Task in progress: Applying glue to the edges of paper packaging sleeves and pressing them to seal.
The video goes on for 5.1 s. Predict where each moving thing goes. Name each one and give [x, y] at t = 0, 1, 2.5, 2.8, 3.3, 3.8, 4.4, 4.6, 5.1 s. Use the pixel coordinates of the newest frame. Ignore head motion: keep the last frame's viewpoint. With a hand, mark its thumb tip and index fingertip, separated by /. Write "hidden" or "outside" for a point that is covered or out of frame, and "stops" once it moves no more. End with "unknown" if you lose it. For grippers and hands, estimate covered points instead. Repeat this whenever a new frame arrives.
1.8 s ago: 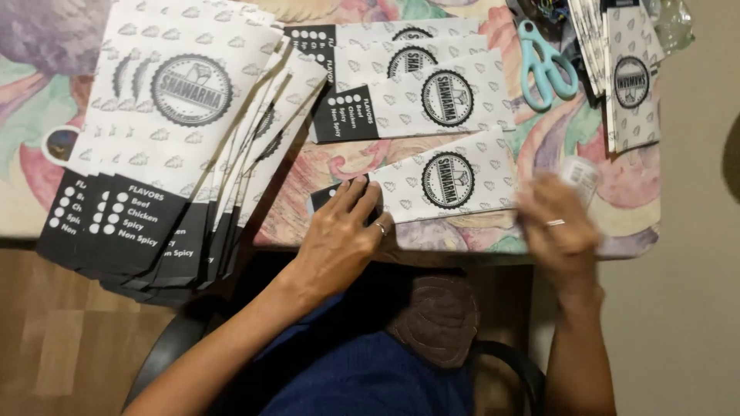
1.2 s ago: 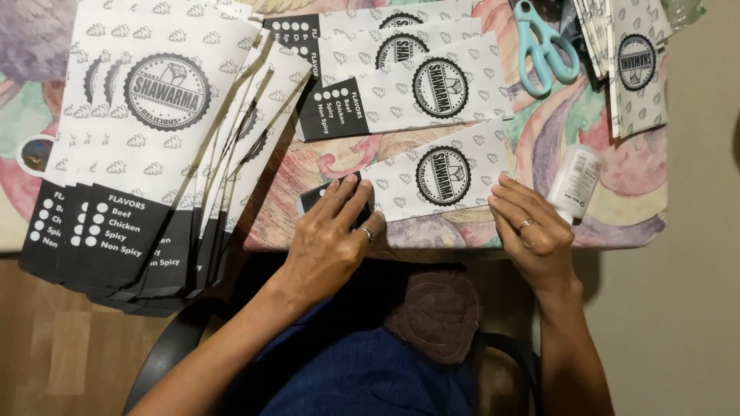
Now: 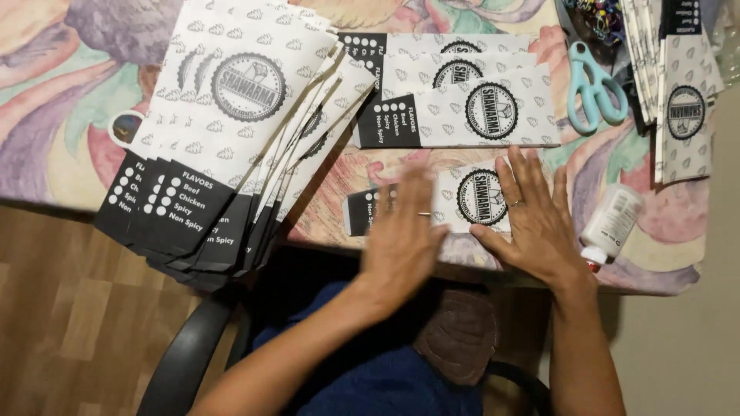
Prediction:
white glue bottle with red tip: [612, 224] [612, 224] [664, 269] [662, 290] [675, 299] [601, 269] [603, 269] [545, 257] [433, 240]
shawarma paper sleeve: [453, 200] [447, 253] [434, 84] stops
shawarma paper sleeve: [231, 121] [231, 121] [441, 198] [441, 198] [445, 199] [449, 199] [449, 189] [450, 187] [455, 177]
left hand: [448, 225]/[426, 180] [427, 281]/[457, 253] [397, 220]/[412, 211] [397, 227]/[414, 213] [409, 200]/[404, 212] [419, 179]/[396, 189] [416, 175]/[390, 187] [417, 171]/[394, 178] [412, 165]/[398, 167]
right hand: [470, 230]/[498, 157] [533, 156]/[540, 128] [655, 269]/[684, 258] [649, 284]/[679, 287] [672, 298]/[701, 302] [594, 265]/[639, 271] [597, 264]/[636, 271] [542, 260]/[586, 267] [411, 245]/[442, 235]

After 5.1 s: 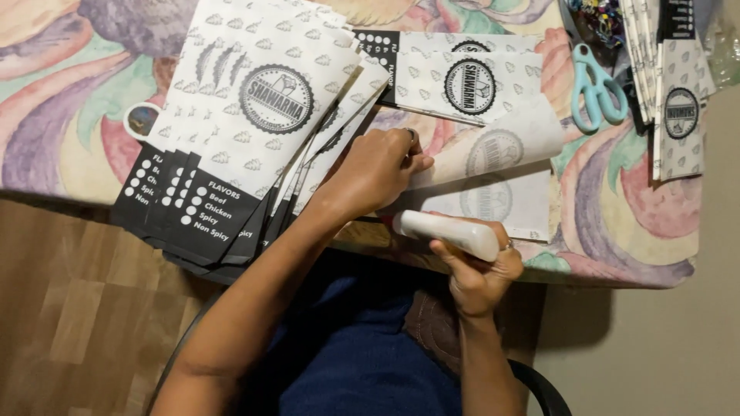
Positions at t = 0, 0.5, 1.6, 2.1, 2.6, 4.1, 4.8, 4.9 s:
white glue bottle with red tip: [447, 233] [600, 233] [613, 224] [613, 224] [613, 224] [613, 224] [619, 238] [639, 243]
shawarma paper sleeve: [465, 173] [460, 197] [454, 196] [453, 196] [455, 200] [468, 136] [456, 88] [456, 88]
shawarma paper sleeve: [259, 132] [259, 132] [259, 132] [259, 132] [259, 132] [270, 102] [450, 209] [441, 193]
left hand: [426, 160]/[412, 162] [425, 202]/[431, 195] [424, 225]/[428, 223] [433, 230]/[435, 223] [483, 219]/[489, 189] [207, 142]/[181, 110] [434, 253]/[438, 243] [421, 227]/[428, 222]
right hand: [425, 239]/[456, 228] [604, 223]/[651, 217] [527, 231]/[528, 230] [482, 213]/[491, 173] [480, 231]/[507, 163] [523, 169]/[519, 166] [612, 237]/[629, 225] [636, 240]/[652, 240]

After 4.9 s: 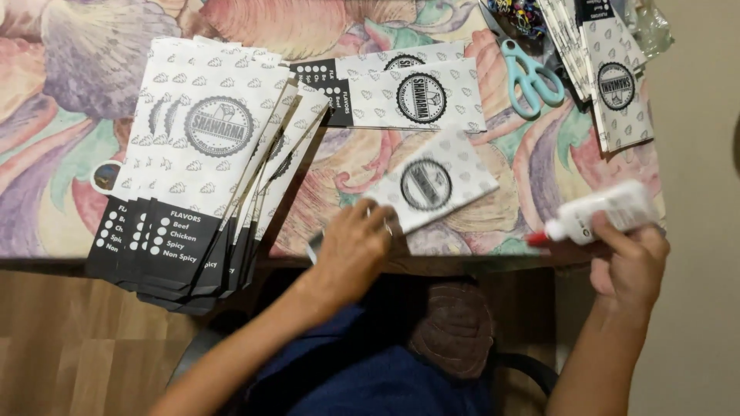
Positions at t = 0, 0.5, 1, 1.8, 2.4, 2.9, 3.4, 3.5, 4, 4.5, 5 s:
white glue bottle with red tip: [599, 215] [610, 231] [621, 243] [612, 245] [579, 237] [570, 240] [430, 237] [408, 239] [492, 219] [556, 183] [552, 200]
shawarma paper sleeve: [405, 199] [417, 201] [417, 201] [418, 203] [422, 197] [420, 193] [420, 191] [425, 190] [413, 201] stops
left hand: [384, 234]/[390, 228] [404, 233]/[400, 229] [396, 222]/[400, 221] [402, 220]/[402, 220] [399, 182]/[396, 184] [409, 171]/[396, 186] [403, 180]/[399, 175] [404, 178]/[399, 173] [413, 214]/[406, 192] [400, 230]/[402, 230] [402, 224]/[405, 230]
right hand: [594, 213]/[610, 210] [615, 232]/[635, 226] [625, 239]/[649, 239] [614, 245]/[641, 244] [576, 233]/[608, 241] [568, 235]/[603, 246] [431, 245]/[460, 235] [410, 246]/[439, 235] [508, 225]/[541, 227] [546, 206]/[544, 207] [485, 225]/[484, 225]

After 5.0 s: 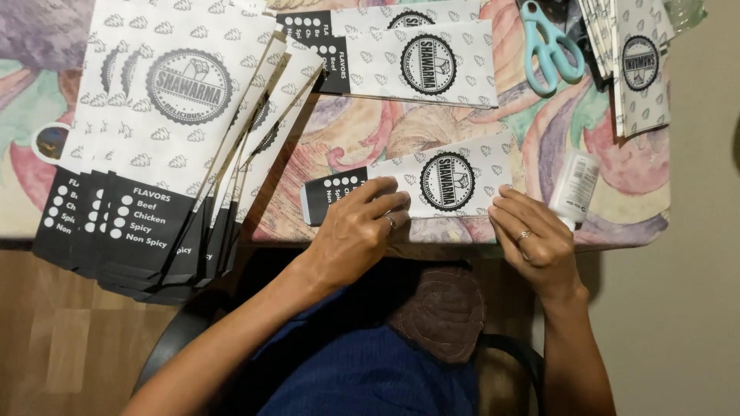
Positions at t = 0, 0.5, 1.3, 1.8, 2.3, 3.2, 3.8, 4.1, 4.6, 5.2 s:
white glue bottle with red tip: [572, 191] [572, 191] [572, 191] [572, 191] [572, 191] [572, 191] [572, 191] [568, 206] [605, 224] [564, 219]
shawarma paper sleeve: [416, 185] [416, 186] [418, 187] [416, 185] [417, 184] [397, 61] [401, 77] stops
shawarma paper sleeve: [178, 125] [178, 125] [178, 125] [178, 125] [178, 125] [348, 182] [421, 168] [424, 169] [431, 170] [434, 159]
left hand: [400, 210]/[403, 217] [408, 221]/[404, 221] [411, 199]/[417, 181] [404, 227]/[340, 158] [409, 249]/[388, 171] [294, 213]/[267, 227] [332, 185]/[334, 175] [376, 186]/[393, 177] [379, 167]/[373, 170] [380, 144]/[364, 162]
right hand: [490, 213]/[489, 213] [466, 187]/[463, 176] [433, 214]/[464, 145] [435, 214]/[512, 129] [421, 245]/[487, 151] [463, 99]/[461, 73] [526, 183]/[531, 167] [562, 210]/[579, 191] [597, 219]/[642, 217] [558, 214]/[592, 225]

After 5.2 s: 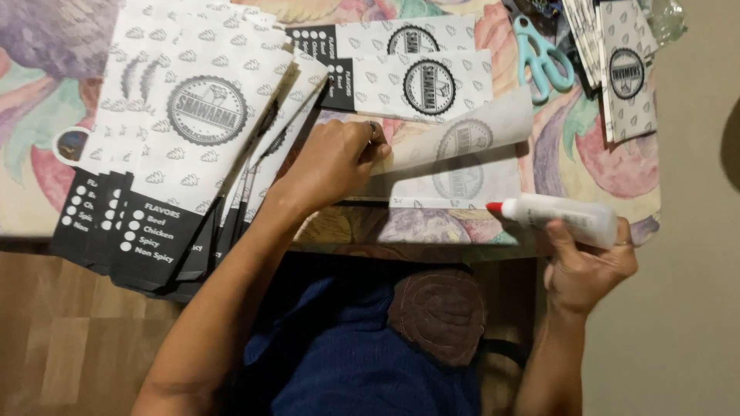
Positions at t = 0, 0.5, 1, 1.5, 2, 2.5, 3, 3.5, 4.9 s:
white glue bottle with red tip: [558, 217] [521, 215] [398, 206] [547, 191] [581, 168] [596, 175] [596, 175] [596, 175] [591, 235]
shawarma paper sleeve: [434, 164] [432, 161] [426, 157] [432, 172] [426, 176] [431, 176] [422, 224] [401, 86] [404, 88]
shawarma paper sleeve: [194, 146] [194, 146] [194, 146] [194, 146] [194, 146] [194, 146] [194, 146] [191, 121] [428, 175]
left hand: [382, 149]/[367, 166] [385, 144]/[377, 157] [378, 138]/[376, 149] [387, 169]/[380, 184] [371, 196]/[404, 185] [384, 246]/[371, 178] [387, 231]/[418, 201] [132, 154]/[92, 127] [386, 168]/[371, 183]
right hand: [553, 216]/[586, 226] [527, 216]/[562, 211] [412, 217]/[443, 208] [571, 191]/[582, 207] [585, 199]/[585, 180] [479, 242]/[521, 189] [535, 166]/[539, 154] [440, 126]/[442, 112] [576, 237]/[608, 229]

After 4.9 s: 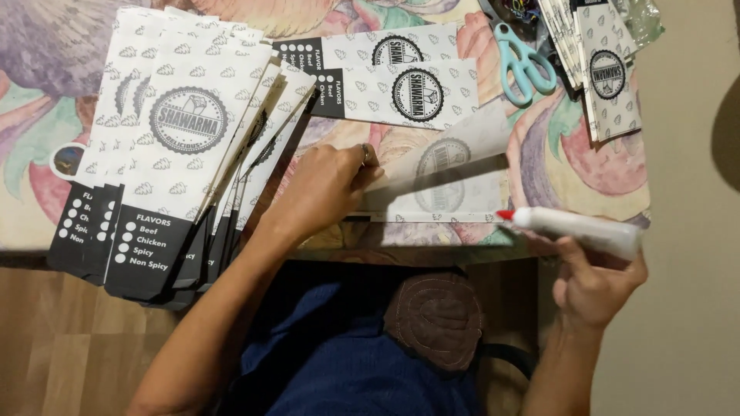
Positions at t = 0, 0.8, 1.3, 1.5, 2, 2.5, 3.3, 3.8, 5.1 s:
white glue bottle with red tip: [573, 230] [528, 233] [485, 229] [427, 225] [341, 217] [391, 252] [556, 233] [568, 204] [621, 203]
shawarma paper sleeve: [416, 179] [414, 175] [409, 173] [406, 168] [405, 171] [398, 190] [390, 193] [351, 74] [351, 74]
shawarma paper sleeve: [177, 155] [177, 155] [177, 155] [177, 155] [177, 155] [177, 155] [177, 155] [348, 177] [407, 193]
left hand: [374, 173]/[360, 188] [378, 168]/[365, 173] [371, 166]/[366, 169] [370, 160]/[366, 165] [373, 160]/[368, 164] [378, 217]/[376, 210] [389, 262]/[344, 187] [290, 208]/[283, 206] [366, 212]/[372, 216]
right hand: [564, 234]/[596, 226] [518, 237]/[561, 230] [482, 241]/[528, 238] [423, 235]/[459, 223] [345, 230]/[370, 210] [397, 258]/[407, 213] [567, 224]/[570, 210] [496, 144]/[498, 131] [591, 214]/[625, 220]

